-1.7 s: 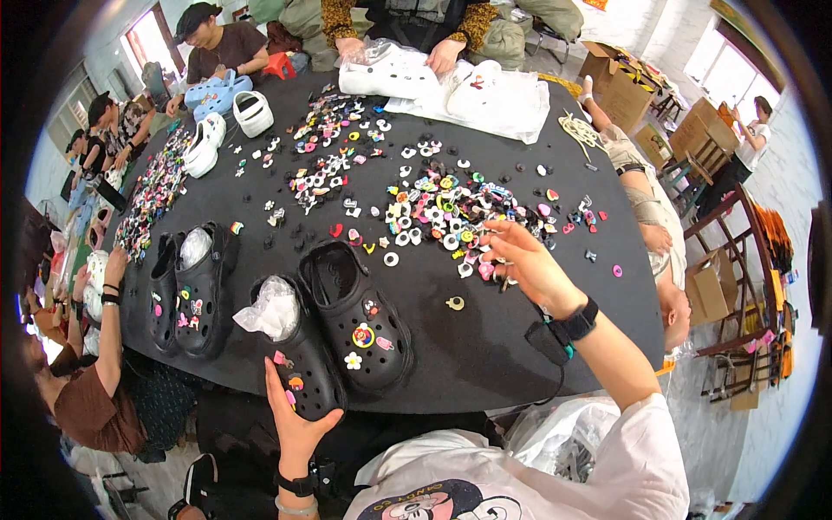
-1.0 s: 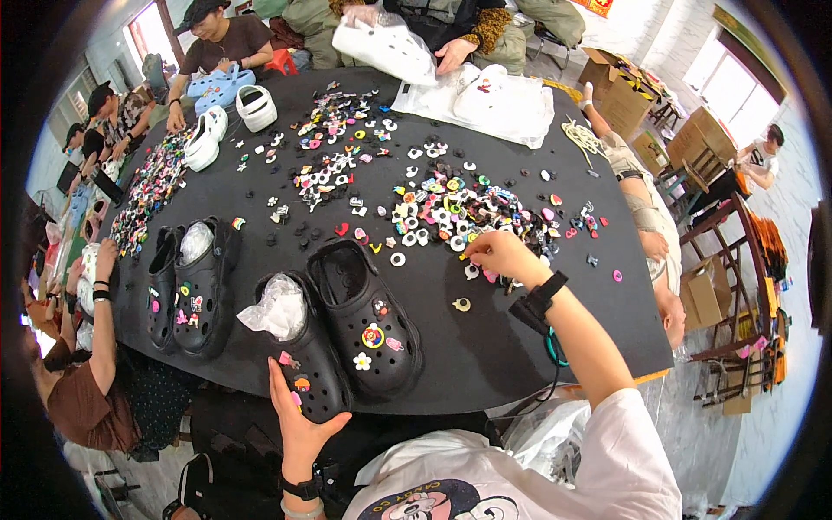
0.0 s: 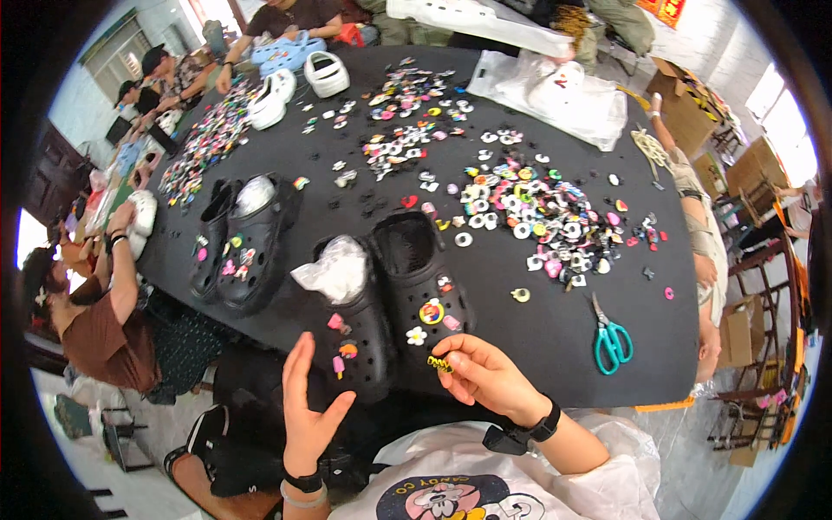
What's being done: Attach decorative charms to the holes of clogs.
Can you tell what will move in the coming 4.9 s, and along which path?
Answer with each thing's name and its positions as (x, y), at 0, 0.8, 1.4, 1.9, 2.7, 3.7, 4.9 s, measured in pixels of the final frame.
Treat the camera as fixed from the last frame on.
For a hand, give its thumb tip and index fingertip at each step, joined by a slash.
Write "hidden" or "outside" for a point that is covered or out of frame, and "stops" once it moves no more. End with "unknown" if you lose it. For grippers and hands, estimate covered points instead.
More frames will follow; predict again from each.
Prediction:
black clog stuffed with white paper: (354, 316) (354, 316) (354, 316) (345, 317) (342, 318) (335, 325) (334, 323)
yellow and black lettering charm: (439, 364) (349, 381) (370, 355) (334, 362) (332, 367) (336, 372) (342, 370)
left hand: (354, 394)/(315, 345) (353, 390)/(346, 384) (375, 365)/(365, 362) (335, 373)/(327, 365) (331, 377)/(324, 368) (330, 379)/(306, 331) (336, 379)/(310, 338)
right hand: (453, 355)/(436, 358) (413, 381)/(402, 379) (423, 391)/(418, 364) (378, 427)/(365, 382) (374, 426)/(355, 376) (368, 404)/(372, 339) (345, 376)/(374, 321)

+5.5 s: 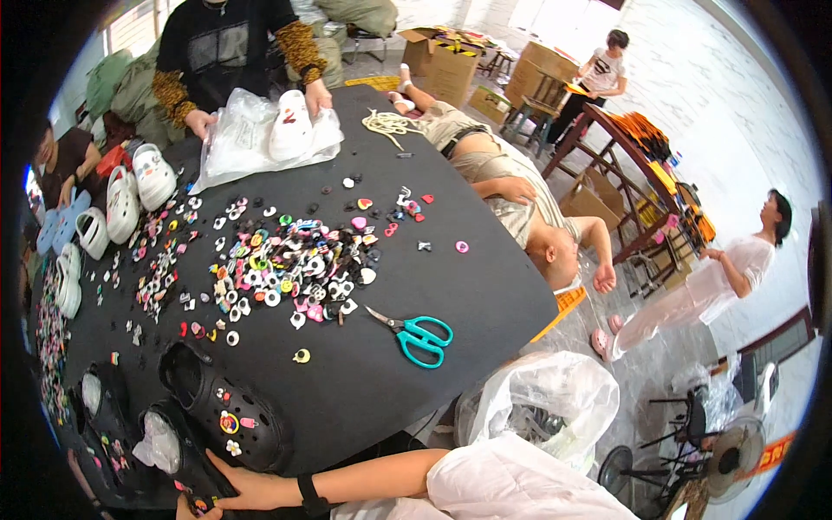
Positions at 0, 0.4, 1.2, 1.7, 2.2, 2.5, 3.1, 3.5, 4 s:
black clog stuffed with white paper: (182, 458) (173, 448) (175, 456) (174, 450) (186, 465) (211, 468) (208, 470) (211, 466) (205, 471)
yellow and black lettering charm: (200, 504) hidden hidden hidden (227, 504) (241, 496) (243, 498) (249, 488) (242, 494)
left hand: (216, 510)/(204, 491) (213, 510)/(199, 495) (219, 514)/(196, 501) (217, 506)/(194, 487) (233, 508)/(210, 492) (232, 501)/(210, 489) (236, 506)/(209, 485) (243, 503)/(208, 485) (234, 506)/(210, 485)
right hand: (221, 504)/(206, 450) (213, 503)/(201, 453) (214, 504)/(206, 458) (217, 502)/(205, 455) (239, 515)/(217, 498) (246, 504)/(236, 493) (247, 502)/(236, 494) (249, 493)/(235, 483) (245, 497)/(229, 479)

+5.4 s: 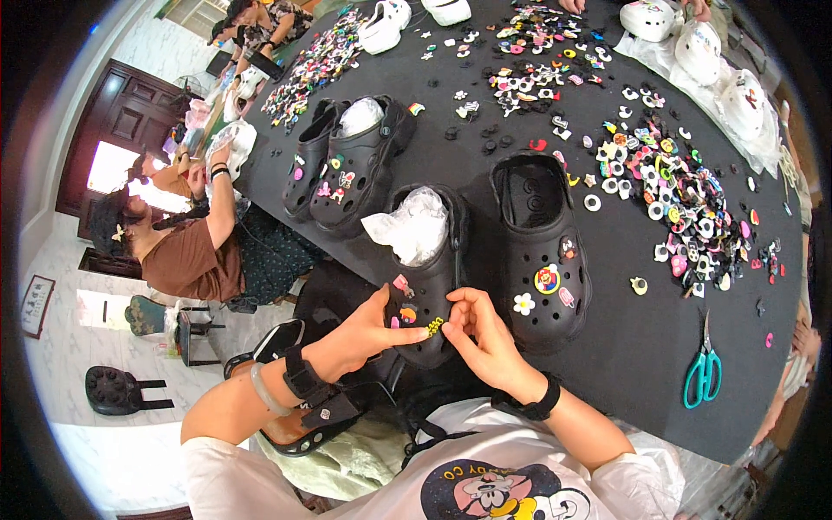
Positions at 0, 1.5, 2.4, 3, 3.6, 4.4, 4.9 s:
black clog stuffed with white paper: (426, 274) (427, 274) (395, 213) (339, 195) (310, 168) hidden hidden
black clog with Mario and flower charms: (539, 252) (539, 252) (469, 226) (408, 201) (366, 168) (385, 149) (385, 149)
left hand: (426, 336)/(418, 295) (443, 371)/(373, 287) (412, 281)/(372, 236) (431, 270)/(386, 216) (387, 226)/(352, 174) (419, 233)/(377, 190) (490, 266)/(480, 199)
right hand: (444, 330)/(450, 299) (557, 327)/(580, 275) (501, 301)/(510, 234) (449, 259)/(446, 217) (427, 304)/(423, 271) (664, 490)/(667, 478) (572, 462)/(579, 467)

